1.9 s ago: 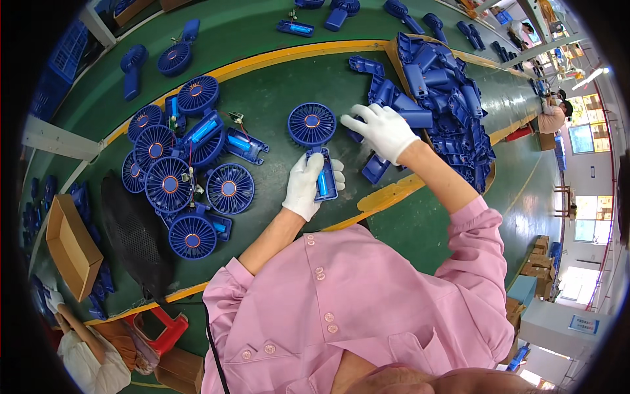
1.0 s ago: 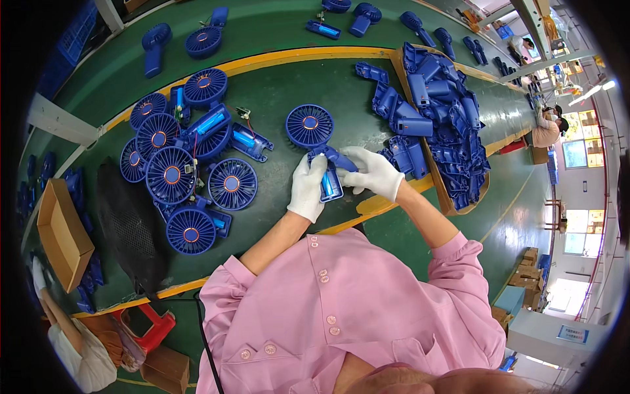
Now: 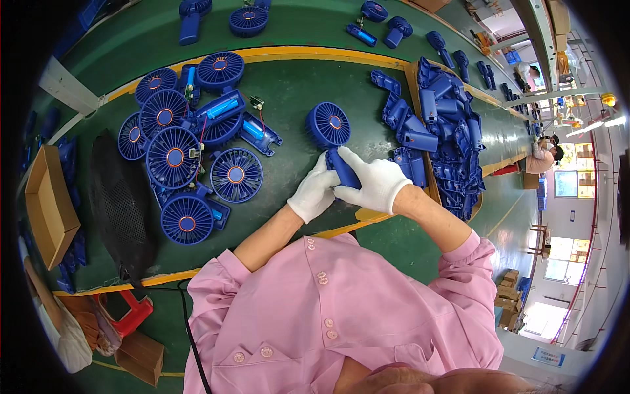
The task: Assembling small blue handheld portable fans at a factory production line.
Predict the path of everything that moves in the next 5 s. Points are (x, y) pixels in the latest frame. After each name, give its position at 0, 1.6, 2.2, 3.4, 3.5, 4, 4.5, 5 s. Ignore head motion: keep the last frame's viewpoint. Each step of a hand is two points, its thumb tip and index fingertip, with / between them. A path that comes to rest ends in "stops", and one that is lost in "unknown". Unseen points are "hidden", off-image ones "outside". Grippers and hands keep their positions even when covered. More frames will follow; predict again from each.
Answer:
blue handheld fan: (334, 147) (326, 151) (307, 149) (321, 141) (315, 146) (317, 155) (321, 149) (318, 142)
blue plastic handle cover: (344, 168) (330, 181) (327, 171) (329, 167) (325, 172) (319, 184) (329, 178) (328, 160)
left hand: (341, 172)/(344, 151) (335, 160)/(335, 152) (328, 164)/(325, 147) (328, 158)/(331, 148) (323, 149)/(331, 148) (322, 147)/(324, 145) (321, 133)/(325, 141) (314, 128)/(323, 134)
right hand: (341, 193)/(346, 149) (331, 209)/(340, 156) (318, 184)/(326, 169) (321, 179)/(321, 184) (320, 182)/(319, 185) (315, 182)/(333, 168) (325, 178)/(339, 160) (328, 169)/(342, 152)

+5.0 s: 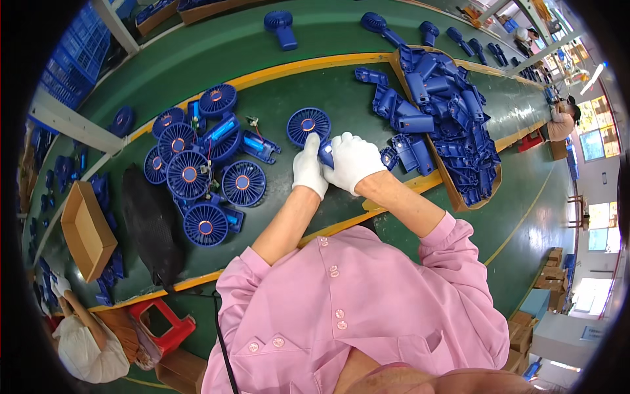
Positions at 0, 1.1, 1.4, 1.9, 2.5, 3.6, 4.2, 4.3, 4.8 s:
blue handheld fan: (317, 145) (316, 153) (313, 155) (314, 154) (309, 154) (308, 151) (310, 146) stops
blue plastic handle cover: (330, 160) hidden hidden hidden (343, 171) (335, 148) (335, 153) (334, 155) (319, 165)
left hand: (311, 133)/(322, 137) (317, 157)/(329, 156) (315, 158)/(324, 160) (316, 156)/(324, 160) (315, 159)/(322, 156) (312, 149)/(320, 153) (308, 146)/(324, 146) (300, 144)/(325, 144) (291, 148)/(330, 146)
right hand: (329, 167)/(340, 150) (331, 162)/(331, 157) (328, 165)/(331, 163) (327, 167)/(329, 164) (338, 155)/(340, 149) (336, 166)/(335, 152) (336, 174)/(344, 138) (335, 176)/(343, 136) (324, 183)/(324, 144)

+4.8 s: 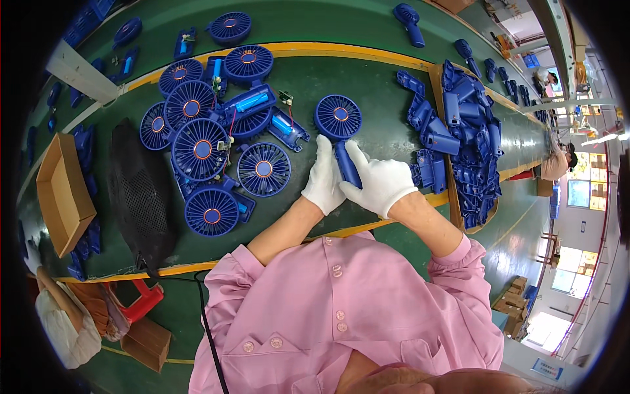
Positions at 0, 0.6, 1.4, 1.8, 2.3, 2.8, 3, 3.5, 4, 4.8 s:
blue handheld fan: (341, 139) (348, 144) (351, 148) (316, 142) (318, 145) (329, 132) (327, 134) (330, 135) (332, 132) (338, 134)
blue plastic handle cover: (348, 165) (356, 170) (358, 174) (345, 168) (347, 170) (348, 158) (344, 160) (344, 163) stops
left hand: (315, 136)/(356, 144) (364, 164)/(358, 147) (367, 174)/(351, 148) (334, 151)/(338, 140) (341, 166)/(341, 148) (348, 158)/(342, 136) (342, 156)/(339, 137) (343, 155)/(341, 141) (343, 153)/(340, 137) (340, 142)/(341, 131)
right hand: (347, 185)/(355, 142) (357, 195)/(365, 148) (353, 204)/(365, 154) (340, 186)/(354, 141) (332, 183)/(338, 170) (331, 175)/(332, 174) (330, 175)/(331, 179) (331, 172)/(331, 177) (333, 176)/(332, 181) (336, 165)/(345, 146)

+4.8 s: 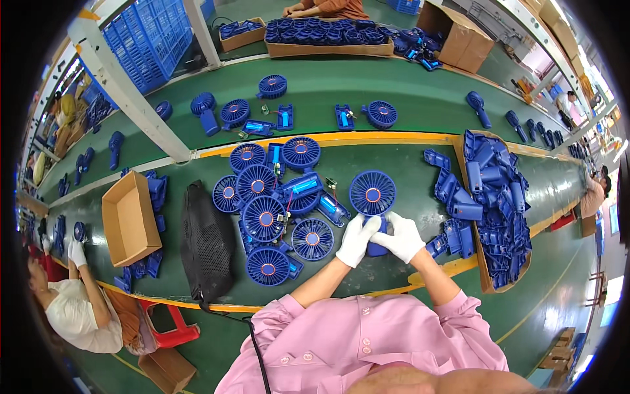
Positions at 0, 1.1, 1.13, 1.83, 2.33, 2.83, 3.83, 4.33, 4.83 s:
blue handheld fan: (374, 211) (377, 207) (377, 207) (373, 225) (372, 227) (372, 229) (370, 226) (372, 222) (372, 220)
blue plastic handle cover: (377, 237) (387, 223) (387, 224) (412, 227) (406, 220) (406, 220) (403, 224) (401, 230) (391, 231)
left hand: (375, 218)/(377, 209) (378, 199)/(380, 195) (379, 198)/(380, 194) (374, 226)/(384, 227) (372, 228)/(384, 232) (373, 231)/(381, 238) (374, 227)/(379, 232) (376, 222)/(383, 226) (377, 222)/(383, 223)
right hand: (372, 237)/(381, 221) (384, 228)/(393, 219) (384, 226)/(393, 220) (406, 221)/(411, 219) (383, 238)/(384, 235) (381, 240)/(384, 239) (405, 240)/(414, 218) (409, 234)/(409, 217) (389, 249)/(383, 239)

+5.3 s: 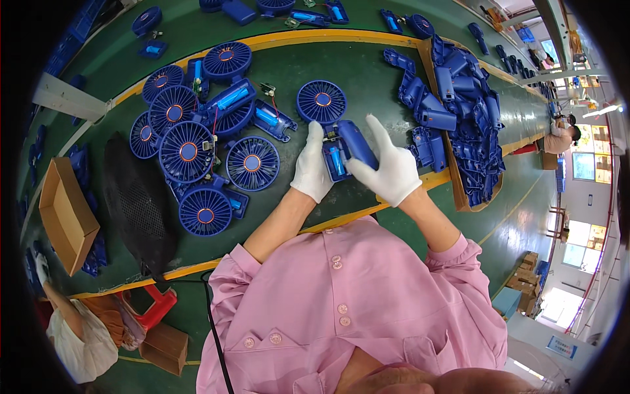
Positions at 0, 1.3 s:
blue plastic handle cover: (357, 146) (342, 165)
left hand: (313, 120)/(341, 123) (335, 136)/(343, 132)
right hand: (351, 166)/(372, 119) (338, 193)/(345, 138)

